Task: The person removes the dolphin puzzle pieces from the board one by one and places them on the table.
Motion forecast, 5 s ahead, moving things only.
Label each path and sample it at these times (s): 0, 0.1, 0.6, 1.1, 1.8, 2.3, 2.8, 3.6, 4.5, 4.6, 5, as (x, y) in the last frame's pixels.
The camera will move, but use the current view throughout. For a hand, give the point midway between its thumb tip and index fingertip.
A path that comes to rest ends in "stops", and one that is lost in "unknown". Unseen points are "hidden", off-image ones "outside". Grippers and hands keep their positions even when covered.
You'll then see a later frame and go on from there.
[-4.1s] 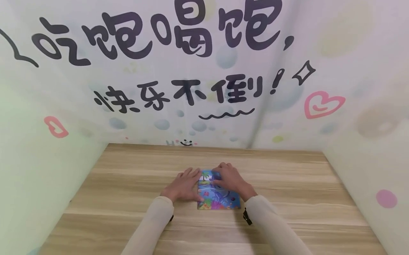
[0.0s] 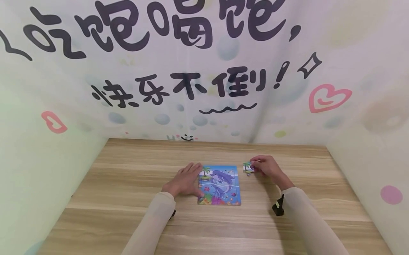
dolphin head puzzle piece: (219, 171) (219, 171) (219, 171) (219, 171) (219, 171) (219, 171) (217, 171) (220, 168) (252, 166) (255, 166) (263, 167)
right hand: (250, 162) (250, 163) (250, 164) (249, 163) (223, 173) (220, 174) (220, 171) (223, 166) (256, 164) (259, 164) (266, 165)

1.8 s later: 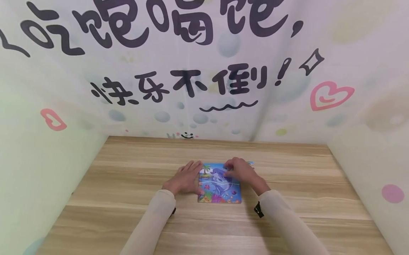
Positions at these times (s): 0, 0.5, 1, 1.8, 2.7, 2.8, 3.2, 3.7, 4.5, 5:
dolphin head puzzle piece: (218, 169) (218, 169) (218, 169) (221, 166) (253, 164) (256, 164) (264, 165) stops
right hand: (223, 171) (220, 172) (220, 169) (223, 164) (256, 162) (259, 162) (267, 163) (266, 165) (260, 162) (231, 172)

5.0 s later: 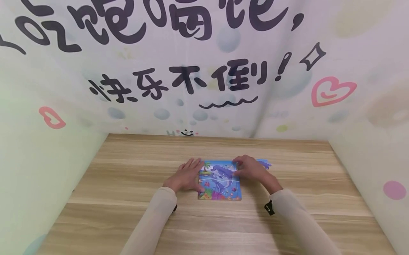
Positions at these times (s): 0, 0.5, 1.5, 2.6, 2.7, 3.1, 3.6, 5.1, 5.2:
sky and dolphin back corner puzzle piece: (230, 166) (230, 167) (247, 162) (276, 162) stops
right hand: (232, 169) (229, 169) (249, 159) (278, 159) (280, 160) (279, 161) (279, 163) (214, 173) (212, 175)

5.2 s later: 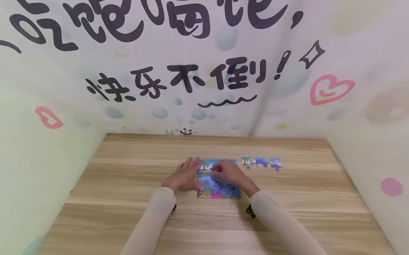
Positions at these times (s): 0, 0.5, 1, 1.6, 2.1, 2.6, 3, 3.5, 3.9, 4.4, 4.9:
blue water puzzle piece: (204, 177) (206, 177) (209, 176) (234, 171) (249, 173) stops
right hand: (211, 174) (211, 174) (212, 170) (239, 166) (253, 171) (253, 174) (254, 175) (252, 172) (230, 172) (220, 177) (219, 174)

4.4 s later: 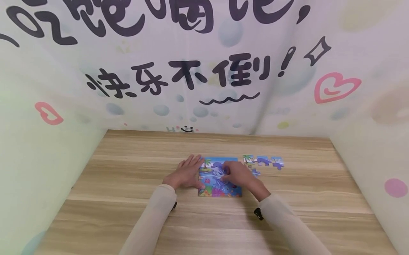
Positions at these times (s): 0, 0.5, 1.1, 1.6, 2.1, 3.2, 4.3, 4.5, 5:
dolphin belly puzzle piece: (219, 175) (218, 173) (235, 169) (255, 168) (265, 171) stops
right hand: (221, 175) (220, 172) (237, 165) (258, 165) (268, 168) (268, 170) (231, 177) (231, 176) (234, 171)

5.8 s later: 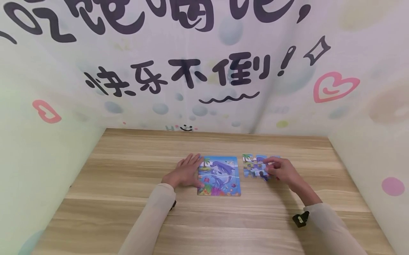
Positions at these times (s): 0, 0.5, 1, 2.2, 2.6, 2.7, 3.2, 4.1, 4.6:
dolphin body edge puzzle piece: (261, 169) (275, 170) (278, 172) stops
right hand: (263, 166) (277, 168) (281, 169) (283, 173) (279, 170) (273, 168) (246, 170) (210, 182) (211, 180)

